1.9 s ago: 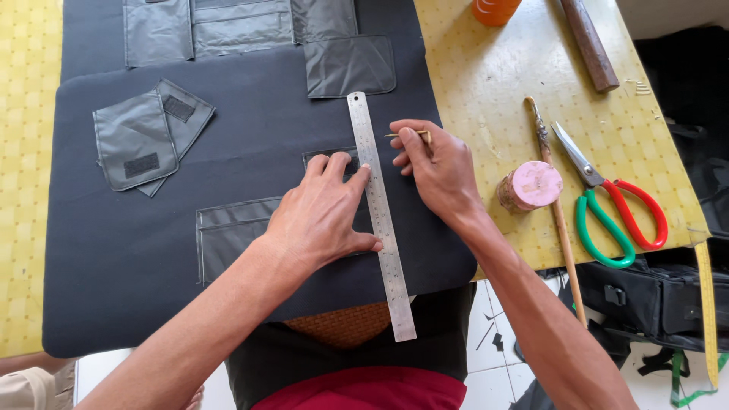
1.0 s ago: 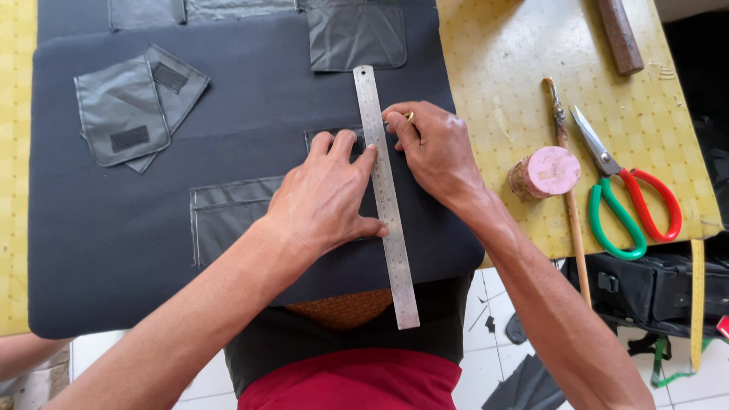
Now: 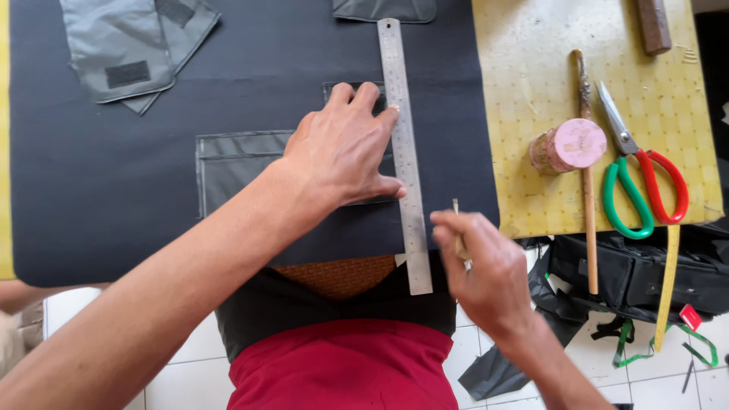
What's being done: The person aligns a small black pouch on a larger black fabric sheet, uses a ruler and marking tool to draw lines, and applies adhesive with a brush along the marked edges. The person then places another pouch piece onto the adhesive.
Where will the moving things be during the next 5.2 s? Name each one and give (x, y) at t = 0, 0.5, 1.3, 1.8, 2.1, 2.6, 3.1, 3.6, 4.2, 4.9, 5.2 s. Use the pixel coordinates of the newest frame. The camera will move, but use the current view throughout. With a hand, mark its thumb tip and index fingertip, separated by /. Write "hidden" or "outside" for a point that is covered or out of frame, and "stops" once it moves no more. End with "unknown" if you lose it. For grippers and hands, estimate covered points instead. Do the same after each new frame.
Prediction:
steel ruler: (404, 156) (429, 138) (426, 72) (379, 210) (363, 193) (354, 194) (356, 197) (355, 195) (357, 196) (363, 198) (366, 198)
thin brass marking pen: (460, 233) (496, 221) (540, 173) (510, 203) (479, 171) (471, 169) (471, 170) (470, 167) (469, 169) (487, 187) (381, 225)
left hand: (399, 195)/(384, 124) (348, 202)/(367, 148) (342, 187)/(346, 168) (342, 194)/(340, 180) (341, 183)/(342, 179) (332, 195)/(345, 188) (335, 201)/(346, 191) (333, 199)/(342, 191) (334, 205)/(350, 191) (336, 202)/(357, 193) (334, 204)/(358, 195)
right hand: (435, 233)/(434, 219) (461, 247)/(482, 203) (516, 195)/(527, 155) (489, 227)/(479, 192) (458, 200)/(455, 171) (454, 196)/(449, 170) (454, 197)/(448, 176) (451, 194)/(447, 173) (454, 198)/(444, 175) (462, 194)/(459, 157) (376, 227)/(365, 216)

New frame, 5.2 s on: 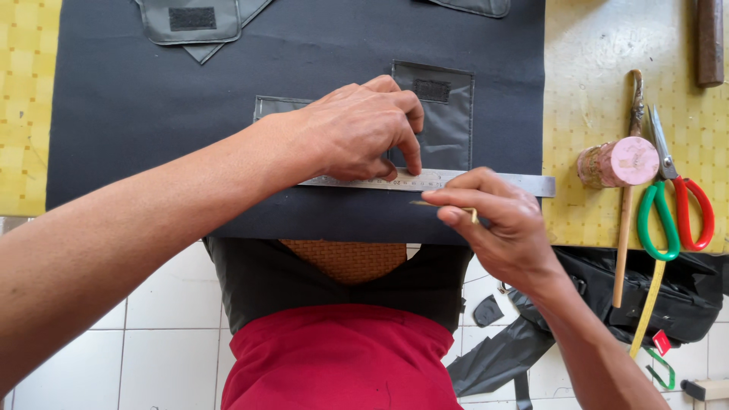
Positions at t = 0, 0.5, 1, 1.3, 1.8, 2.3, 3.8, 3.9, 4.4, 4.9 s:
steel ruler: (424, 180) (425, 181) (402, 179) (421, 180) (425, 181) (419, 179) (629, 307) (410, 376) (422, 361) (408, 341)
thin brass marking pen: (447, 207) (408, 196) hidden hidden hidden (511, 140) (510, 349) (510, 364) (490, 357) (485, 323)
left hand: (391, 182)/(415, 176) (393, 184)/(414, 175) (390, 182)/(413, 177) (388, 181)/(411, 177) (389, 179)/(410, 177) (394, 174)/(411, 177) (413, 170)/(405, 165) (409, 170)/(406, 167) (398, 177)/(399, 157) (402, 162)/(406, 160)
right hand: (442, 209)/(430, 197) (418, 203)/(416, 196) (414, 196)/(419, 190) (462, 198)/(463, 192) (486, 200)/(485, 193) (495, 195)/(499, 158) (485, 384)/(481, 373) (497, 398)/(488, 396) (499, 403)/(474, 375) (551, 393)/(481, 349)

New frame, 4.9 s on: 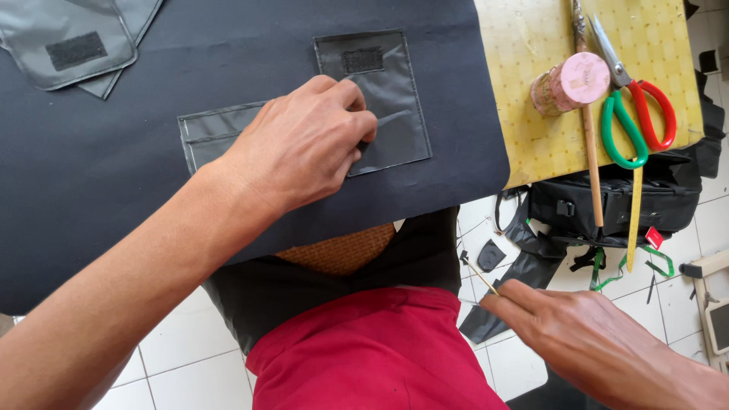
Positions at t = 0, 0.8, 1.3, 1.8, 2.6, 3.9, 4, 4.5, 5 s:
steel ruler: (415, 317) (375, 291) (424, 314) (408, 299) (411, 295) (485, 250) (513, 217) (380, 106) (362, 117)
thin brass marking pen: (483, 279) (366, 252) (395, 262) (424, 272) (420, 246) (513, 221) (545, 145) outside (365, 6)
left hand: (355, 147)/(359, 144) (347, 151)/(360, 143) (380, 163)/(356, 140) (382, 173)/(357, 139) (380, 178)/(356, 141) (368, 159)/(363, 138) (363, 158)/(359, 141) (366, 157)/(354, 144) (326, 148)/(331, 146)
right hand: (559, 328)/(485, 305) (371, 282)/(365, 280) (413, 272)/(402, 283) (398, 258)/(388, 267) (402, 248)/(398, 224) (485, 231)/(484, 205) (516, 191)/(524, 158) (353, 16)/outside (339, 32)/outside

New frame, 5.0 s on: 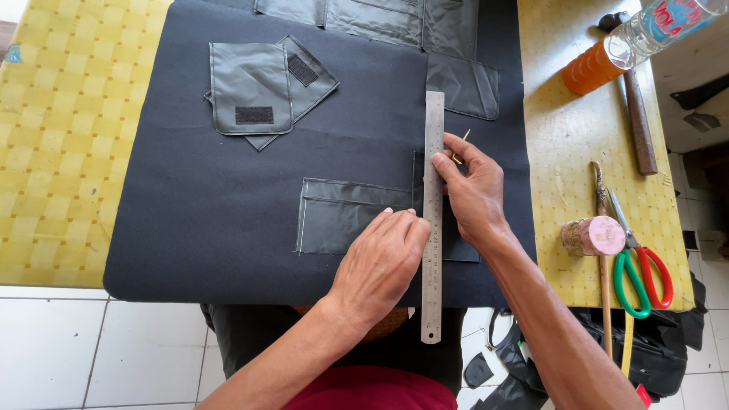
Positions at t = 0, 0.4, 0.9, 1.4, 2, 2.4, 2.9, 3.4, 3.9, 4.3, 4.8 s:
thin brass marking pen: (460, 145) (475, 140) (474, 139) (503, 164) (498, 162) (498, 161) (499, 162) (517, 152) (462, 131) (426, 131) (424, 137)
left hand: (411, 235)/(417, 235) (420, 234)/(427, 232) (421, 239)/(426, 236) (417, 245)/(434, 235) (414, 243)/(437, 231) (450, 276)/(439, 231) (444, 274)/(436, 220) (442, 274)/(433, 218) (439, 275)/(426, 218) stops
right hand: (437, 155)/(445, 136) (436, 160)/(454, 134) (445, 160)/(453, 134) (480, 185)/(486, 170) (478, 186)/(483, 170) (477, 184)/(483, 169) (476, 184)/(481, 169) (496, 181)/(493, 159) (464, 131)/(453, 129) (421, 132)/(422, 144) (416, 138)/(420, 147)

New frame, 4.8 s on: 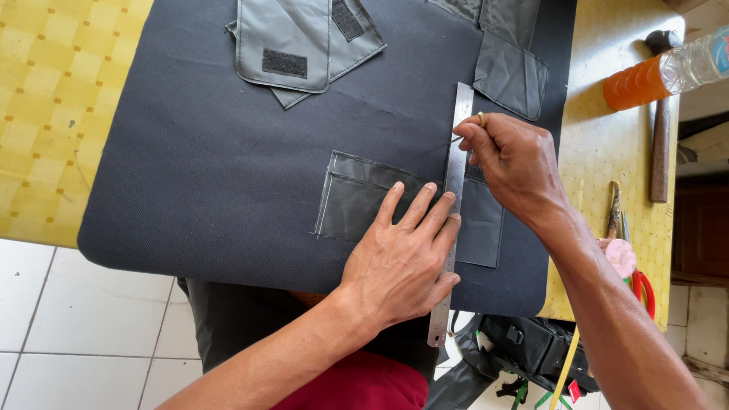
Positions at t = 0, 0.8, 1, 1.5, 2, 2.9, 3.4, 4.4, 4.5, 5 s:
steel ruler: (451, 212) (451, 212) (451, 211) (451, 212) (453, 215) (505, 216) (566, 173) (551, 188) (554, 185) (555, 174)
thin brass marking pen: (470, 128) (472, 140) (471, 143) (468, 167) (502, 178) (546, 300) (587, 258) (571, 220) (567, 220) (552, 229)
black rectangular pouch with velcro patch: (478, 213) (478, 213) (478, 213) (478, 213) (478, 213) (478, 213) (478, 213) (439, 148) (426, 115) (360, 124)
left hand: (457, 278)/(455, 216) (455, 279)/(453, 216) (454, 278)/(452, 217) (455, 277)/(453, 215) (457, 277)/(456, 217) (429, 232)/(461, 218) (450, 245)/(462, 223) (441, 137)/(435, 115) (423, 109)/(412, 91) (336, 124)/(322, 114)
right hand: (463, 127)/(462, 138) (462, 144)/(460, 158) (463, 147)/(459, 160) (459, 168)/(455, 177) (494, 178)/(478, 176) (528, 325)/(537, 319) (584, 246)/(597, 235) (552, 244)/(575, 230) (552, 246)/(573, 231) (555, 245)/(568, 230)

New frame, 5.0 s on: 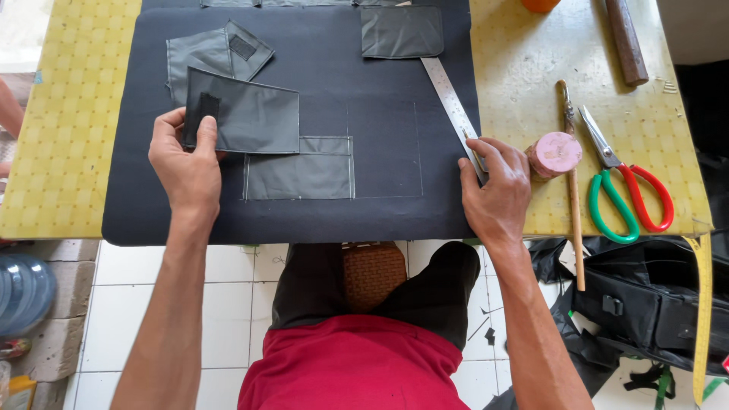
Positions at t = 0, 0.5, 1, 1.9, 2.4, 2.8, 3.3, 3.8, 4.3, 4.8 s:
black rectangular pouch with velcro patch: (243, 114) (209, 102) (319, 148) (302, 130) (237, 129) (254, 131) stops
small glue jar: (547, 159) (547, 159) (547, 159) (547, 159) (547, 159) (550, 155) (469, 187) (509, 132) (520, 119) (520, 119)
pink jar lid: (558, 151) (558, 151) (558, 151) (558, 151) (558, 151) (571, 147) (492, 172) outside (625, 114) (612, 113)
left hand: (209, 117)/(198, 114) (177, 125)/(163, 119) (295, 188)/(297, 170) (254, 145)/(258, 134) (189, 129)/(181, 122) (218, 126)/(165, 94) (485, 197)/(476, 141) (518, 143)/(525, 90) (497, 133)/(491, 61) (294, 153)/(274, 125)
right hand: (464, 161)/(468, 142) (468, 154)/(475, 134) (468, 152)/(476, 130) (437, 181)/(449, 157) (522, 152)/(600, 110) (530, 150)/(592, 104) (472, 192)/(507, 134) (697, 109)/outside (606, 126)/(629, 107) (574, 127)/(573, 115)

